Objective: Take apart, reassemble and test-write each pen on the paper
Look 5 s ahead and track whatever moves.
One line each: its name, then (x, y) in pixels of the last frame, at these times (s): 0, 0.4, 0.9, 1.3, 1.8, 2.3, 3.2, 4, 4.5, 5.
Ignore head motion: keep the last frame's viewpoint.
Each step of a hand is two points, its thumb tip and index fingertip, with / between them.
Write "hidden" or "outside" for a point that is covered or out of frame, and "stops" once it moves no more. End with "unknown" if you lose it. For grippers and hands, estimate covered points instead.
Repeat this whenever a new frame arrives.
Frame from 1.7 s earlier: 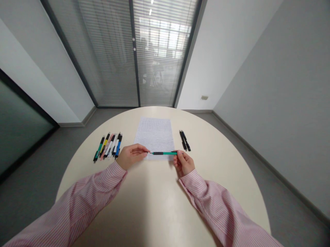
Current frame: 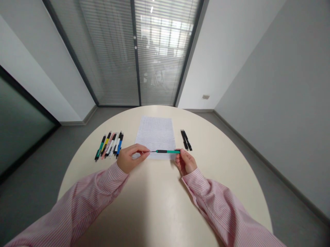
green pen with black grip: (169, 152) (169, 153) (169, 151) (167, 152) (167, 152) (174, 147) (162, 148) (162, 153) (165, 153) (165, 153)
left hand: (148, 154)/(148, 153) (149, 155)/(145, 155) (147, 155)/(148, 155) (147, 155)/(147, 156) (148, 153)/(149, 153) (150, 164)/(154, 165) (156, 169)/(158, 165) (155, 166)/(156, 166) (148, 177)/(146, 178) (148, 177)/(145, 178)
right hand: (181, 150)/(177, 150) (181, 149)/(177, 150) (182, 149)/(178, 150) (180, 149)/(176, 150) (179, 149)/(176, 150) (184, 147)/(182, 149) (170, 159)/(167, 159) (163, 162)/(163, 162) (152, 186)/(156, 187) (153, 186)/(158, 188)

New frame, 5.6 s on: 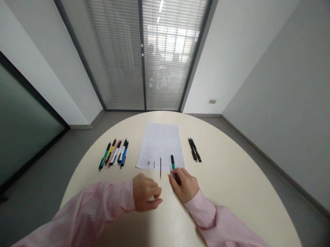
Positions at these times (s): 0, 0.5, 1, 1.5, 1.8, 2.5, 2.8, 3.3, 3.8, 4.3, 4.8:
green pen with black grip: (174, 169) (173, 167) (174, 167) (168, 173) (168, 172) (167, 170) (167, 171) (167, 170) (167, 168) (166, 170) (165, 170)
small pen spring: (154, 164) (154, 164) (154, 164) (154, 164) (154, 164) (154, 164) (154, 164) (154, 164) (153, 161) stops
thin ink refill: (160, 168) (160, 166) (161, 168) (143, 150) (146, 152) (153, 158) (154, 162) hidden hidden hidden hidden
left hand: (160, 198)/(154, 197) (161, 178)/(163, 176) (162, 183)/(166, 182) (139, 147)/(137, 143) (141, 149)/(138, 146) (154, 161)/(154, 154) (155, 163)/(155, 162) (154, 161)/(156, 154) (155, 166)/(156, 165) (149, 156)/(148, 152) (151, 159)/(150, 155)
right hand: (172, 175)/(172, 175) (176, 179)/(170, 175) (176, 175)/(173, 168) (175, 179)/(171, 175) (175, 179)/(171, 175) (175, 176)/(170, 173) stops

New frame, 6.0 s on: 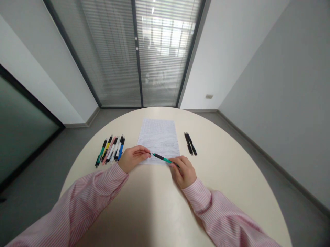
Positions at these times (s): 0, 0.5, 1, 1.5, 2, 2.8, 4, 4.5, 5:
green pen with black grip: (166, 160) (164, 160) (164, 160) (165, 162) (165, 163) (164, 166) (164, 164) (179, 152) (178, 150)
small pen tip cone: (148, 153) (148, 153) (150, 156) (151, 158) (151, 157) (152, 159) (149, 157) (162, 161) (166, 163)
left hand: (149, 155)/(149, 153) (149, 155)/(148, 153) (151, 158)/(150, 155) (151, 160)/(151, 156) (151, 160)/(151, 156) (151, 160)/(152, 158) (150, 158)/(150, 156) (151, 168)/(152, 166) (149, 178)/(147, 179)
right hand: (173, 165)/(169, 161) (173, 165)/(169, 161) (175, 164)/(170, 160) (173, 166)/(170, 160) (170, 168)/(168, 166) (170, 168)/(168, 171) (169, 170)/(170, 169) (187, 145)/(183, 145) (189, 134)/(185, 148)

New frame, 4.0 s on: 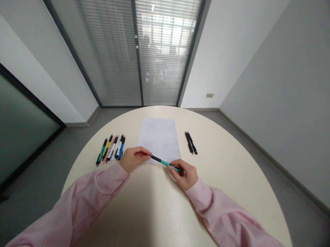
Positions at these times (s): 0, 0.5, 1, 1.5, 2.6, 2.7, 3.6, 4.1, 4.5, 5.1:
green pen with black grip: (165, 163) (179, 152) (178, 149) (175, 144) (157, 144) (157, 144) (156, 144) (156, 145) (166, 141) (168, 139)
small pen tip cone: (150, 156) (163, 160) (167, 162) (163, 152) hidden hidden hidden hidden hidden hidden
sheet of lined paper: (159, 139) (159, 139) (159, 139) (157, 139) (166, 136) stops
left hand: (150, 157)/(150, 155) (152, 167)/(153, 165) (149, 177)/(148, 177) (147, 162)/(146, 162) (150, 166)/(152, 159) (151, 165)/(152, 159) (151, 162)/(152, 161) (150, 162)/(152, 161) (150, 163)/(152, 160) (150, 162)/(149, 164)
right hand: (169, 169)/(171, 168) (187, 145)/(184, 144) (189, 133)/(186, 147) (179, 131)/(171, 131) (147, 146)/(151, 150) (145, 146)/(150, 150) (147, 147)/(151, 151) (148, 148)/(151, 151) (149, 140)/(154, 145) (180, 128)/(166, 136)

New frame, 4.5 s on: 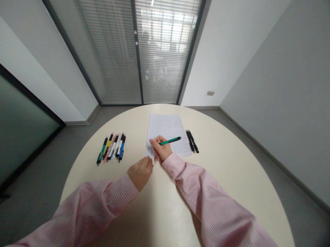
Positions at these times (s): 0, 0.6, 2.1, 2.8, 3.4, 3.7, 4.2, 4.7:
green pen with black grip: (168, 141) (170, 140) (201, 139) (201, 148) stops
blue pen with black grip: (122, 148) (122, 148) (122, 148) (122, 148) (122, 148) (124, 148) (127, 146) (137, 149)
left hand: (151, 164)/(153, 160) (152, 163)/(150, 165) (153, 164)/(149, 167) (153, 164)/(149, 167) (151, 158)/(151, 159) (128, 146)/(128, 143) (130, 148)/(126, 146) (138, 147)/(136, 139)
right hand: (150, 141)/(155, 145) (182, 128)/(168, 136) (205, 143)/(205, 143) (192, 152)/(191, 153) (161, 174)/(163, 175) (163, 177)/(165, 177) stops

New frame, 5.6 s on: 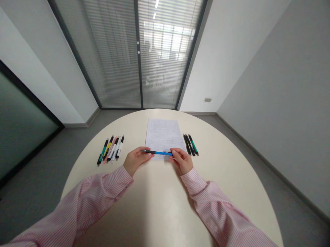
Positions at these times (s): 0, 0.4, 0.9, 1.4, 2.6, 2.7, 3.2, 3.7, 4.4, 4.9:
left hand: (151, 154)/(149, 149) (148, 152)/(147, 150) (149, 153)/(148, 150) (148, 156)/(149, 154) (148, 154)/(148, 154) (148, 154)/(148, 155) (150, 156)/(149, 151) (150, 156)/(149, 152) (150, 156)/(148, 155) (148, 154)/(148, 156)

